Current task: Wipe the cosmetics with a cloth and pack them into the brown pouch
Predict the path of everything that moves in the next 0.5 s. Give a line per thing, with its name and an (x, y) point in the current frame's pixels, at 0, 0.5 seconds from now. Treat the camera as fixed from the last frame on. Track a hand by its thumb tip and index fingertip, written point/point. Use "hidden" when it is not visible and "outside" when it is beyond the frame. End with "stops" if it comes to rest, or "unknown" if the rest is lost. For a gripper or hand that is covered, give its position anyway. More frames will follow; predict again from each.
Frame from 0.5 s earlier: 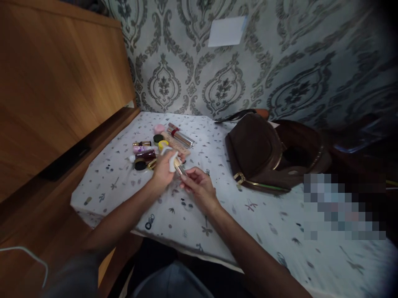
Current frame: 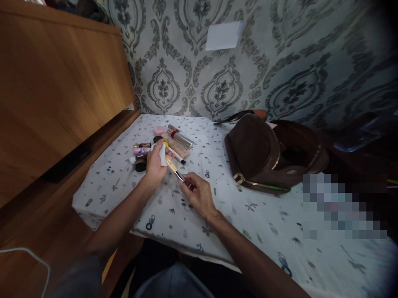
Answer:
left hand: (164, 140)/(165, 142) (149, 133)/(164, 142)

